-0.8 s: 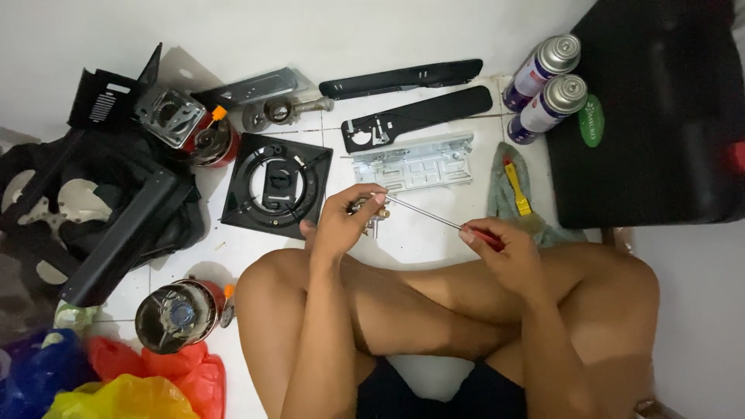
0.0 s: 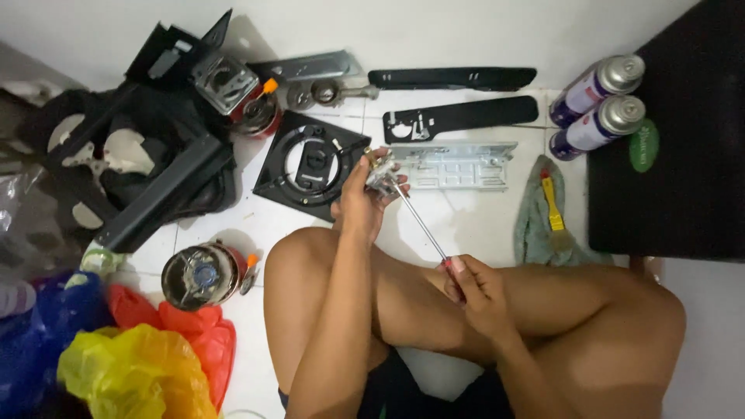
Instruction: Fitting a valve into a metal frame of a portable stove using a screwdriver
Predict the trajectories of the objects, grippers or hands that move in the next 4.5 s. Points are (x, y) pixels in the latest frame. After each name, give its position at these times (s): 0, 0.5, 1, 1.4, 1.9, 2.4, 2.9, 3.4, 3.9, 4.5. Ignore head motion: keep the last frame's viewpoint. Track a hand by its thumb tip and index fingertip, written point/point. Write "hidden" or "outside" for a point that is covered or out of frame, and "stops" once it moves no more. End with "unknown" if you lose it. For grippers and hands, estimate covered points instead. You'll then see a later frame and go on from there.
silver and brass gas valve: (384, 173) (382, 175) (380, 172) (382, 171) (389, 173) (392, 176) (396, 174) (398, 177) (404, 180) (405, 181)
left hand: (364, 156)/(383, 150) (358, 155)/(381, 150) (344, 155)/(380, 146) (347, 155)/(383, 147) (358, 157)/(389, 148) (369, 163)/(389, 149) (378, 161)/(397, 148) (381, 163)/(400, 151) (390, 168)/(408, 156) (392, 167)/(411, 157)
right hand: (457, 259)/(437, 277) (451, 261)/(433, 282) (453, 261)/(435, 280) (451, 260)/(433, 279) (457, 260)/(437, 275) (451, 261)/(444, 267) (442, 272)/(456, 260) (441, 276)/(444, 268) (459, 265)/(446, 277) (445, 273)/(434, 282)

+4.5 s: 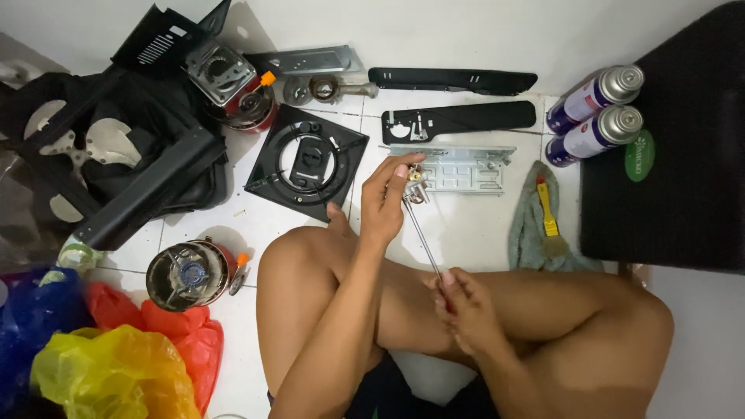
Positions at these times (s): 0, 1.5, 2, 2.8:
left hand: (404, 169)/(423, 160) (390, 165)/(406, 152) (399, 169)/(418, 164) (386, 176)/(407, 162)
right hand: (447, 277)/(435, 285) (438, 279)/(452, 268) (435, 283)/(439, 270) (441, 285)/(443, 269)

